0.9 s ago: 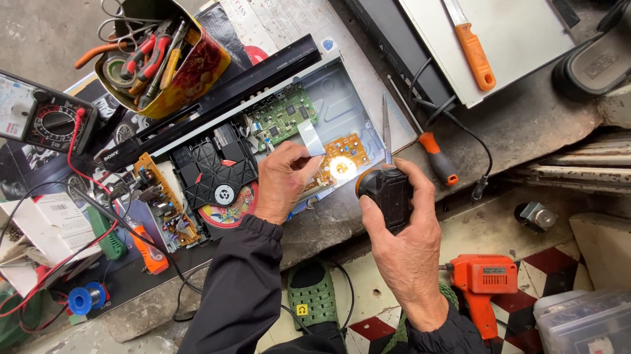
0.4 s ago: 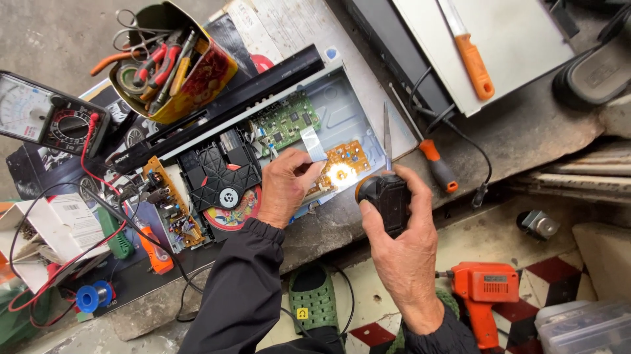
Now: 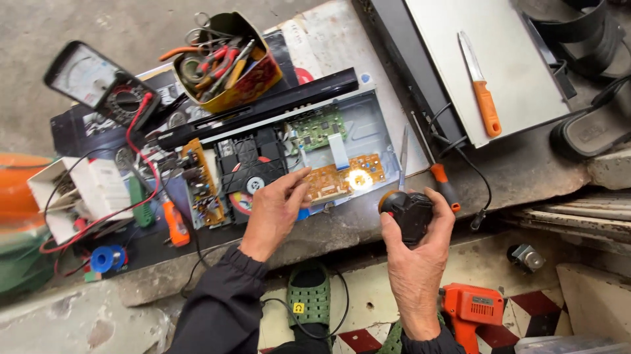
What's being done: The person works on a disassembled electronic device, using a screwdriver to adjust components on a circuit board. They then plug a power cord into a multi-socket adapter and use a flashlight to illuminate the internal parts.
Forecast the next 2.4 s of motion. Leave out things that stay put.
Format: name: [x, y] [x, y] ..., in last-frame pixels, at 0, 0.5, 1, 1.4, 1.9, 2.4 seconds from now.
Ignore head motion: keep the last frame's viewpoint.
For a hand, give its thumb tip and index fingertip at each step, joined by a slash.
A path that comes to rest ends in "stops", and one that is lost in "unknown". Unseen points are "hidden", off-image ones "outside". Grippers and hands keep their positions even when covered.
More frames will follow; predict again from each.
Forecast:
black flashlight with orange rim: [408, 215] outside hidden [504, 326] [422, 194] [415, 183]
left hand: [306, 187]/[309, 168] [200, 325]/[220, 295] [229, 310]/[245, 282] [306, 183]/[308, 178] [333, 168]/[330, 154] [333, 163]/[332, 158]
right hand: [387, 217]/[425, 192] outside unknown

